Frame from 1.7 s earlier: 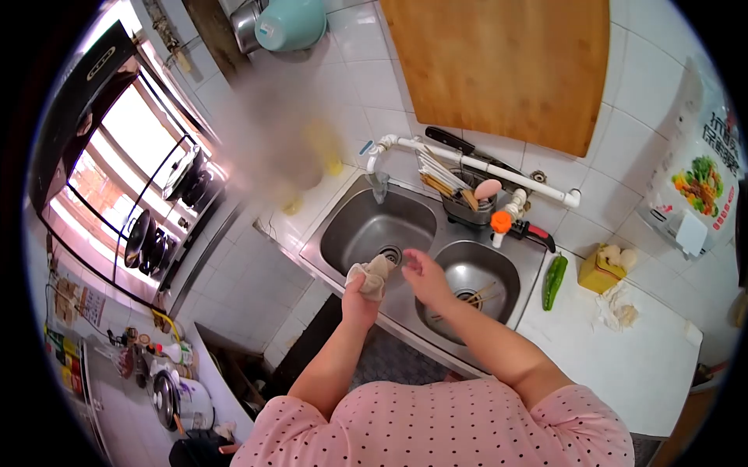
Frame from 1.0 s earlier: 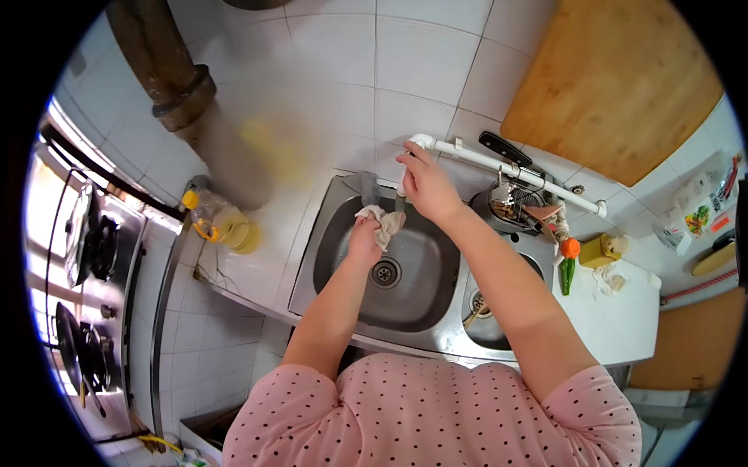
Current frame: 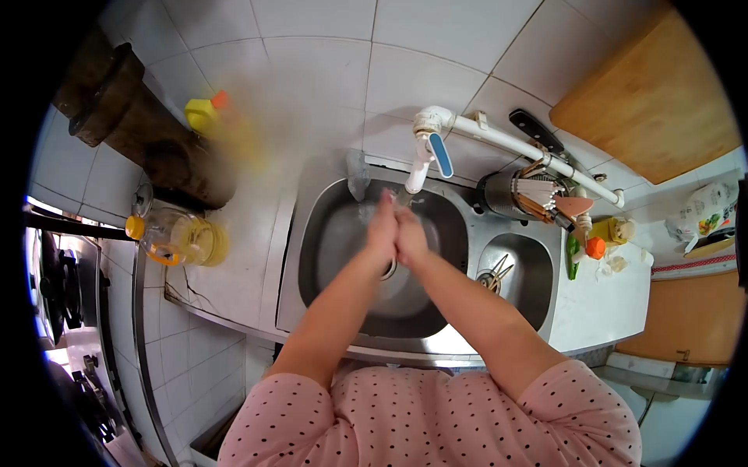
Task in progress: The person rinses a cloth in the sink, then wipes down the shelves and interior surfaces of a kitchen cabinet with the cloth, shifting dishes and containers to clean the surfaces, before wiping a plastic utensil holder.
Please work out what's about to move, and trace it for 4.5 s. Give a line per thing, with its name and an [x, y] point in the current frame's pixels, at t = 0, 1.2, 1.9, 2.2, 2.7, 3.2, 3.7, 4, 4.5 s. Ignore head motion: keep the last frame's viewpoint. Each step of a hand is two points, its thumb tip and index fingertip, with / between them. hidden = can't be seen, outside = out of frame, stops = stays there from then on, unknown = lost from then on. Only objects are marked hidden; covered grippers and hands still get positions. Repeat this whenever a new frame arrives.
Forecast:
white and pink cleaning cloth: [395, 214] [394, 215] [400, 209] [397, 210] [396, 210] [396, 253] [405, 269] [418, 274] [420, 297]
left hand: [387, 198]/[397, 201] [400, 207]/[395, 197] [392, 186]/[404, 190] [391, 186]/[401, 190] [393, 190]/[398, 192] [408, 224]/[404, 226] [417, 236]/[407, 256] [432, 249]/[429, 258] [429, 289]/[434, 287]
right hand: [393, 207]/[383, 202] [403, 199]/[394, 200] [447, 178]/[421, 151] [446, 178]/[421, 149] [432, 188]/[425, 152] [441, 245]/[443, 217] [423, 312]/[420, 302] [426, 314]/[421, 303] [459, 348]/[453, 338]

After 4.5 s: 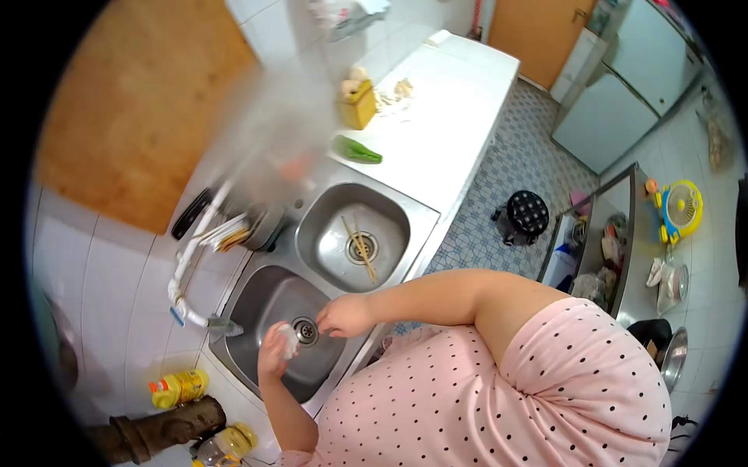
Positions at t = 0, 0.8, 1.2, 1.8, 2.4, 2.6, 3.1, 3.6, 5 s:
white and pink cleaning cloth: [288, 341] [518, 156] [529, 133] [522, 102] [512, 105] [519, 131] [482, 167] [474, 173] [450, 155]
left hand: [283, 333]/[287, 327] [523, 158]/[513, 148] [528, 133]/[525, 129] [511, 88]/[511, 93] [506, 100]/[502, 100] [511, 129]/[506, 128] [469, 174]/[462, 174] [468, 175]/[461, 173] [464, 177]/[455, 172]
right hand: [334, 335]/[326, 334] [520, 162]/[511, 154] [532, 134]/[529, 126] [519, 102]/[515, 105] [515, 105]/[512, 109] [520, 130]/[519, 134] [483, 152]/[481, 157] [469, 166]/[462, 167] [457, 167]/[443, 159]

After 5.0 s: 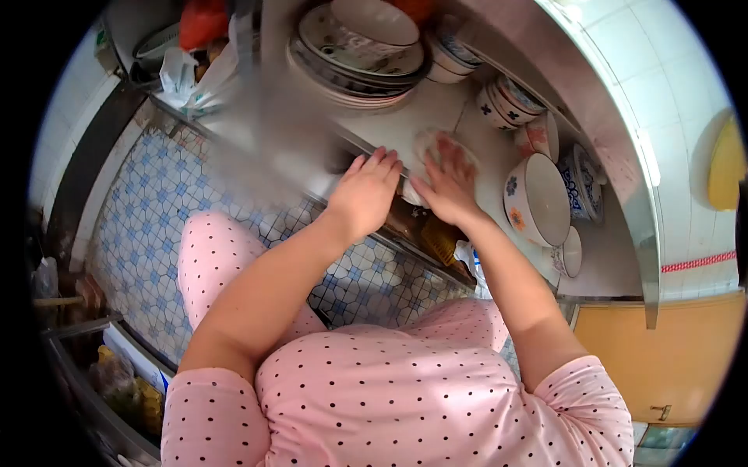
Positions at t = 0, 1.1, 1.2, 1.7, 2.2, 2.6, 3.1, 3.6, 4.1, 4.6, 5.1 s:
white and pink cleaning cloth: [442, 163] [425, 114] [414, 125] [475, 191] [450, 180] [505, 243] [508, 251] [508, 244] [509, 239] [515, 244] [522, 251]
large white bowl with flower print: [538, 201] [538, 201] [538, 201] [538, 201] [538, 201] [538, 201] [549, 217] [524, 184] [497, 159] [582, 224] [582, 224]
left hand: [385, 194]/[395, 161] [387, 190]/[388, 171] [383, 178]/[381, 175] [380, 187]/[381, 170] [389, 182]/[384, 169] [508, 206]/[493, 182] [533, 212]/[525, 190] [481, 170]/[474, 164] [443, 149]/[435, 147] [508, 242]/[506, 235] [561, 249]/[556, 236]
right hand: [413, 180]/[427, 150] [401, 125]/[403, 103] [387, 141]/[390, 116] [446, 215]/[456, 178] [437, 205]/[432, 178] [493, 265]/[499, 240] [487, 263]/[501, 242] [491, 257]/[499, 242] [492, 251]/[500, 237] [499, 253]/[508, 239] [504, 252]/[512, 240]

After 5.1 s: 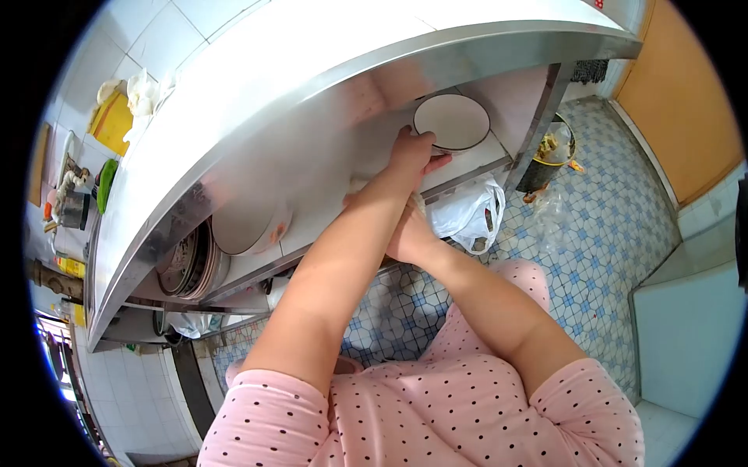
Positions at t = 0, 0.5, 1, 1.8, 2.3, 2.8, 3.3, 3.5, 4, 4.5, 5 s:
white and pink cleaning cloth: [392, 198] [372, 207] [376, 205] [377, 204] [408, 151] hidden hidden hidden [332, 192] [465, 144] [353, 200]
small white dark-rimmed bowl: [451, 123] hidden hidden [309, 92] hidden hidden hidden hidden hidden hidden hidden
left hand: [433, 136]/[426, 128] [309, 120]/[303, 102] [291, 93]/[290, 88] [291, 104]/[293, 107] [338, 227]/[339, 222] [331, 232]/[334, 226] [328, 235]/[332, 232] [327, 234]/[331, 231] [323, 238]/[325, 241] [320, 235]/[323, 243] [315, 231]/[322, 242]
right hand: [370, 226]/[366, 208] [366, 230]/[357, 215] [363, 225]/[357, 213] [360, 205]/[355, 200] [388, 168]/[400, 135] [337, 142]/[349, 120] [321, 159]/[327, 140] [333, 157]/[339, 140] [316, 214]/[313, 190] [468, 164]/[468, 136] [338, 223]/[324, 200]

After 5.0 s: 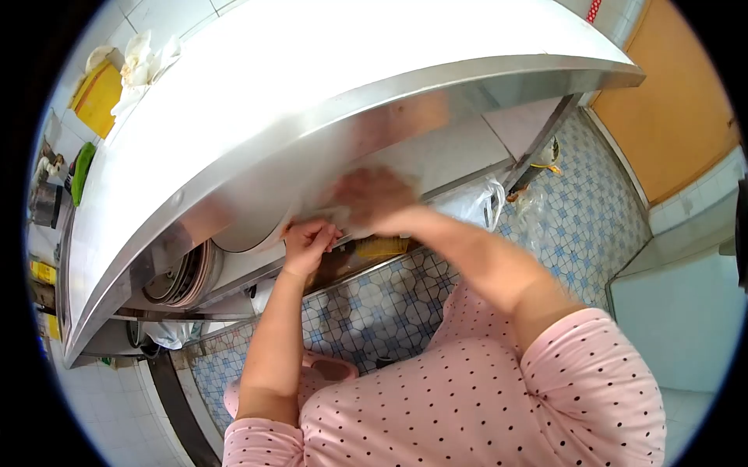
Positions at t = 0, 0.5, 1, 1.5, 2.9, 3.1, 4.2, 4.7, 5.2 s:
white and pink cleaning cloth: [372, 194] [426, 139] [404, 156] [434, 190] [393, 210] [438, 186] [461, 175] [444, 187] [444, 187]
blue and white lidded enamel pot: [436, 85] [436, 85] [436, 85] [436, 85] [436, 85] [436, 85] [436, 92] [459, 126] [584, 247]
left hand: [330, 225]/[335, 237] [335, 228]/[339, 237] [341, 228]/[342, 234] [334, 225]/[338, 237] [338, 227]/[341, 230] [370, 171]/[369, 168] [370, 78]/[371, 78] [381, 112]/[382, 115] [535, 280]/[546, 259]
right hand: [356, 217]/[338, 193] [404, 161]/[418, 122] [371, 167]/[388, 127] [443, 197]/[423, 188] [351, 246]/[342, 215] [399, 215]/[399, 185] [424, 196]/[421, 166] [467, 196]/[461, 182] [637, 305]/[618, 270]

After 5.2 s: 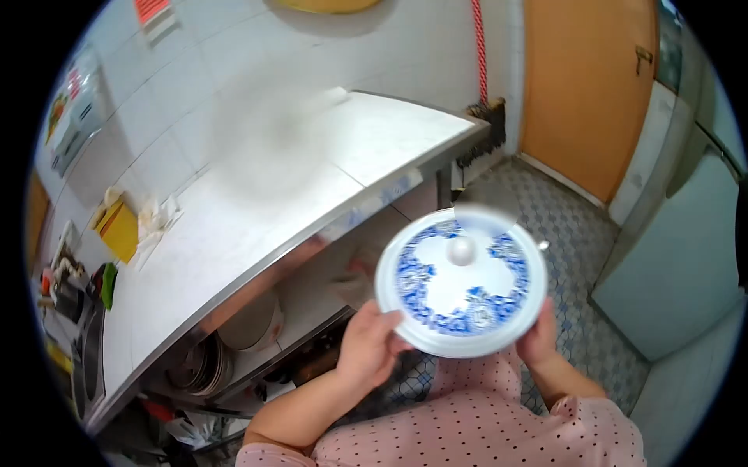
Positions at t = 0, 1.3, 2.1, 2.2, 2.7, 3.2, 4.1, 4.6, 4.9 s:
white and pink cleaning cloth: [358, 278] [358, 278] [375, 274] [374, 273] [351, 237] [349, 232] [343, 224] [369, 213] [397, 241]
blue and white lidded enamel pot: [462, 281] [315, 98] stops
left hand: [398, 311]/[408, 298] [261, 99]/[271, 102] [384, 318]/[384, 302] [386, 303]/[384, 284] [369, 242]/[362, 227] [368, 194]/[362, 188] [360, 235]/[358, 220] [380, 211]/[373, 197] [399, 263]/[399, 241]
right hand: [540, 301]/[517, 284] [354, 51]/[347, 63] [397, 270]/[391, 263] [391, 271]/[387, 262] [379, 253]/[378, 239] [397, 251]/[392, 244] [376, 252]/[368, 248] [384, 249]/[379, 249] [376, 245]/[374, 243]

